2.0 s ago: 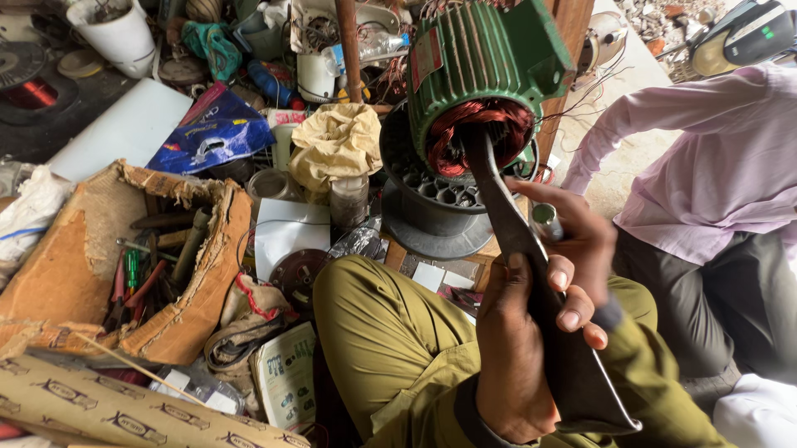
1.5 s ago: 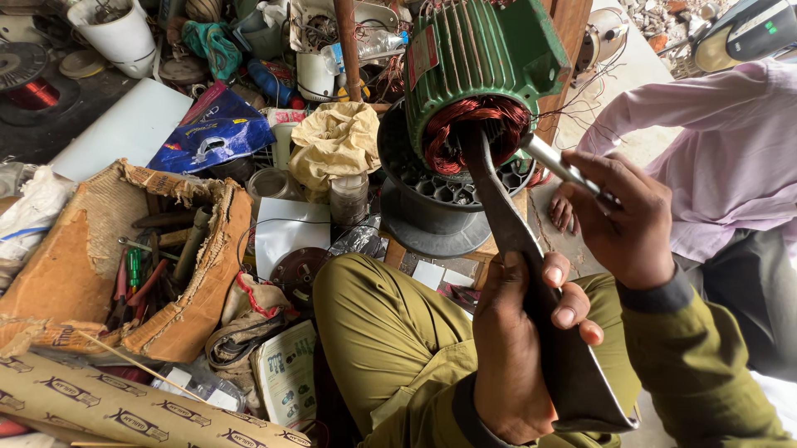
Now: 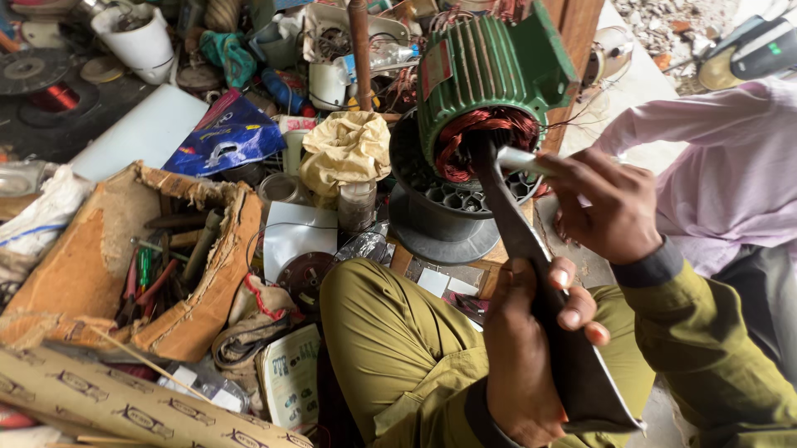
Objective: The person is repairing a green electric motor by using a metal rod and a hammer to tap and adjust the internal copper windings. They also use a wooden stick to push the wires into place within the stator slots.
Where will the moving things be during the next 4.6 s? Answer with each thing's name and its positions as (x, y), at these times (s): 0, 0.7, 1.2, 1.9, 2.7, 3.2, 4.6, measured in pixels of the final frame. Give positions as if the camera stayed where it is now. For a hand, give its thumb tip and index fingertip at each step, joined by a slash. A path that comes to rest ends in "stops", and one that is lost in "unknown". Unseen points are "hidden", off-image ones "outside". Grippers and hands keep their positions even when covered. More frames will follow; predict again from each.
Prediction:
long flat dark metal bar: (538, 276) (534, 276) (538, 278) (536, 284) (537, 274) (538, 271) (430, 357)
short silver metal rod: (545, 169) (562, 150) (559, 148) (576, 181) (543, 183) (547, 176) (457, 371)
left hand: (513, 258)/(542, 263) (515, 250)/(539, 254) (513, 260)/(541, 267) (520, 270)/(548, 279) (526, 259)/(537, 259) (522, 248)/(544, 223) (495, 177)/(482, 142)
right hand: (556, 175)/(544, 151) (569, 163)/(574, 145) (571, 162)/(568, 143) (576, 184)/(576, 168) (564, 193)/(548, 169) (571, 181)/(562, 165) (472, 379)/(464, 355)

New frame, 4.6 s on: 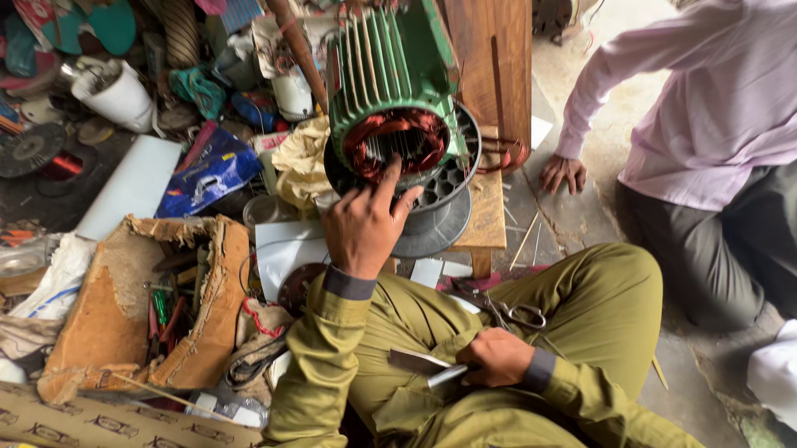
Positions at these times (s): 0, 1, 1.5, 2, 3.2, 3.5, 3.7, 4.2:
long flat dark metal bar: (421, 365) (491, 396) stops
thin wooden stick: (524, 241) (537, 218) (541, 211) (490, 255) (408, 210) (461, 193) (451, 183) (454, 177)
left hand: (420, 184)/(399, 153) (410, 192)/(393, 180) (397, 189)/(385, 174) (386, 185)/(376, 172) (384, 194)/(383, 186) (387, 191)/(388, 199) (381, 197)/(383, 185) (381, 197)/(383, 183)
right hand: (465, 380)/(456, 356) (506, 244)/(522, 236) (535, 214)/(547, 201) (443, 228)/(445, 222) (380, 196)/(371, 179) (401, 176)/(394, 165) (395, 174)/(388, 162) (395, 173)/(384, 169)

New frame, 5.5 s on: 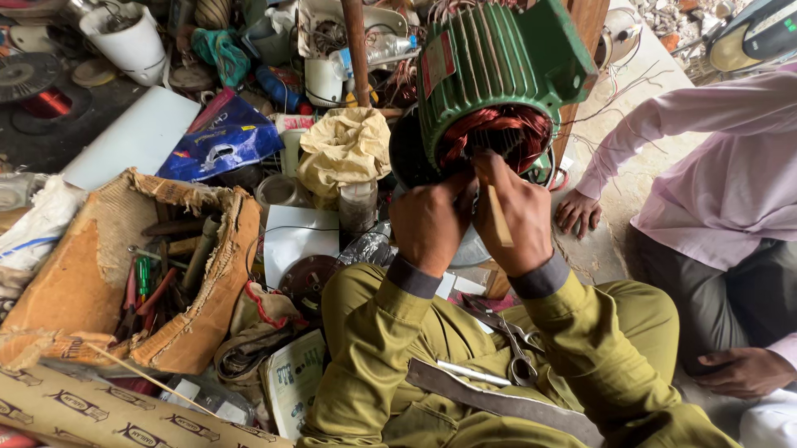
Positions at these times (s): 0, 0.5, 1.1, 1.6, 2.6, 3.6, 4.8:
long flat dark metal bar: (504, 403) (504, 403) (504, 403) (504, 403) (504, 403) (504, 403) (457, 385)
thin wooden stick: (494, 207) (543, 218) (580, 196) (662, 236) (570, 240) (562, 273) (562, 273)
left hand: (458, 179)/(470, 168) (471, 182)/(466, 184) (467, 173)/(430, 183) (479, 153)/(418, 100) (475, 156)/(427, 93) (481, 157)/(436, 99) (460, 394)/(449, 387)
right hand: (482, 178)/(478, 157) (497, 183)/(484, 162) (506, 164)/(495, 153) (616, 236)/(608, 233) (564, 263)/(563, 260) (521, 317)/(519, 313) (492, 408)/(500, 374)

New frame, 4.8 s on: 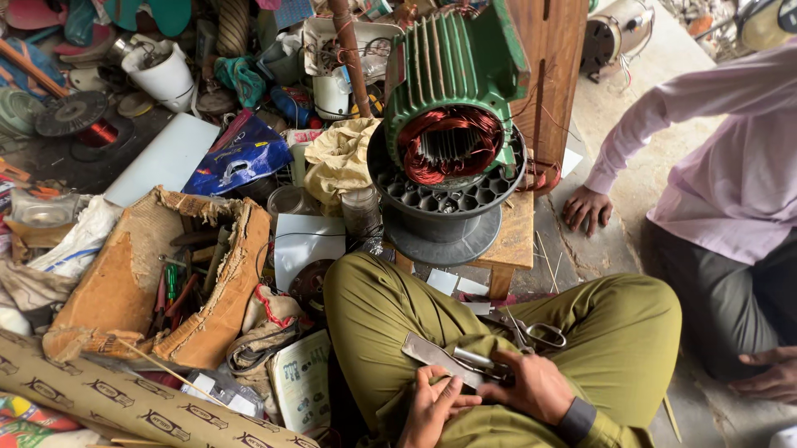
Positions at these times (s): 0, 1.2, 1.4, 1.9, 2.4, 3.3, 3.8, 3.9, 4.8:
long flat dark metal bar: (455, 370) (445, 332) (456, 328) (444, 318) (479, 321) (498, 287) (499, 268) stops
short silver metal rod: (483, 363) (569, 319) (537, 368) (583, 295) (537, 379) (570, 321) (561, 198) (537, 194) (516, 162)
left hand: (454, 376)/(447, 371) (448, 348)/(442, 307) (467, 340)/(462, 308) (451, 317)/(450, 277) (472, 300)/(481, 271) (473, 265)/(512, 251) (464, 221)/(489, 196) (465, 218)/(488, 187) (457, 217)/(475, 186)
right hand: (483, 390)/(493, 358) (542, 328)/(545, 330) (518, 326)/(550, 337) (551, 300)/(540, 305) (495, 365)/(526, 367) (506, 314)/(544, 317) (572, 208)/(564, 190) (548, 210)/(549, 178) (526, 168)/(518, 130)

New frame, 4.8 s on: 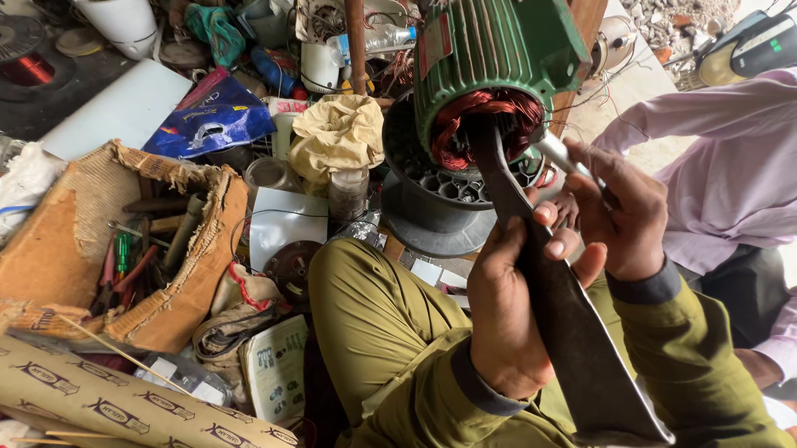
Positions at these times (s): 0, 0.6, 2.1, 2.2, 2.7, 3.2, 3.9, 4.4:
short silver metal rod: (573, 165) (600, 154) (542, 177) (550, 162) (557, 140) (540, 154) (553, 144) (551, 149)
left hand: (516, 215)/(541, 185) (513, 218)/(536, 196) (513, 219)/(526, 203) (513, 220)/(526, 199) (517, 215)/(531, 198) (511, 212)/(533, 208) (514, 228)/(532, 213) (520, 235)/(533, 223)
right hand: (575, 174)/(578, 134) (599, 162)/(626, 142) (563, 196)/(549, 164) (560, 176)/(553, 143) (565, 158)/(562, 130) (561, 173)/(546, 141) (565, 160)/(558, 130) (567, 167)/(560, 135)

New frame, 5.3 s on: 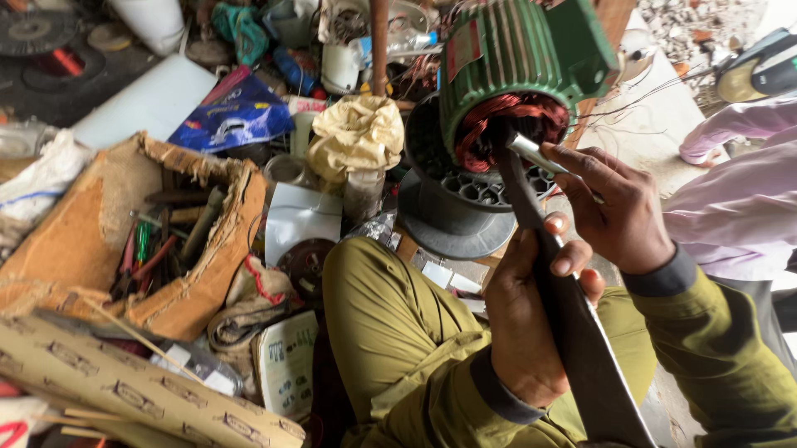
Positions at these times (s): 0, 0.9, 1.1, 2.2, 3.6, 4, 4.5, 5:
short silver metal rod: (548, 163) (565, 151) (549, 160) (583, 149) (557, 198) (559, 202) (557, 199) (557, 208)
left hand: (524, 227)/(546, 222) (528, 228)/(556, 232) (527, 227)/(558, 233) (530, 226)/(558, 234) (556, 244)/(571, 219) (550, 245)/(562, 230) (539, 251)/(555, 238) (545, 261)/(564, 250)
right hand: (566, 182)/(553, 149) (580, 164)/(570, 133) (567, 181)/(551, 147) (594, 165)/(591, 131) (550, 234)/(565, 181) (564, 216)/(565, 177) (562, 218)/(566, 184) (563, 221)/(564, 188)

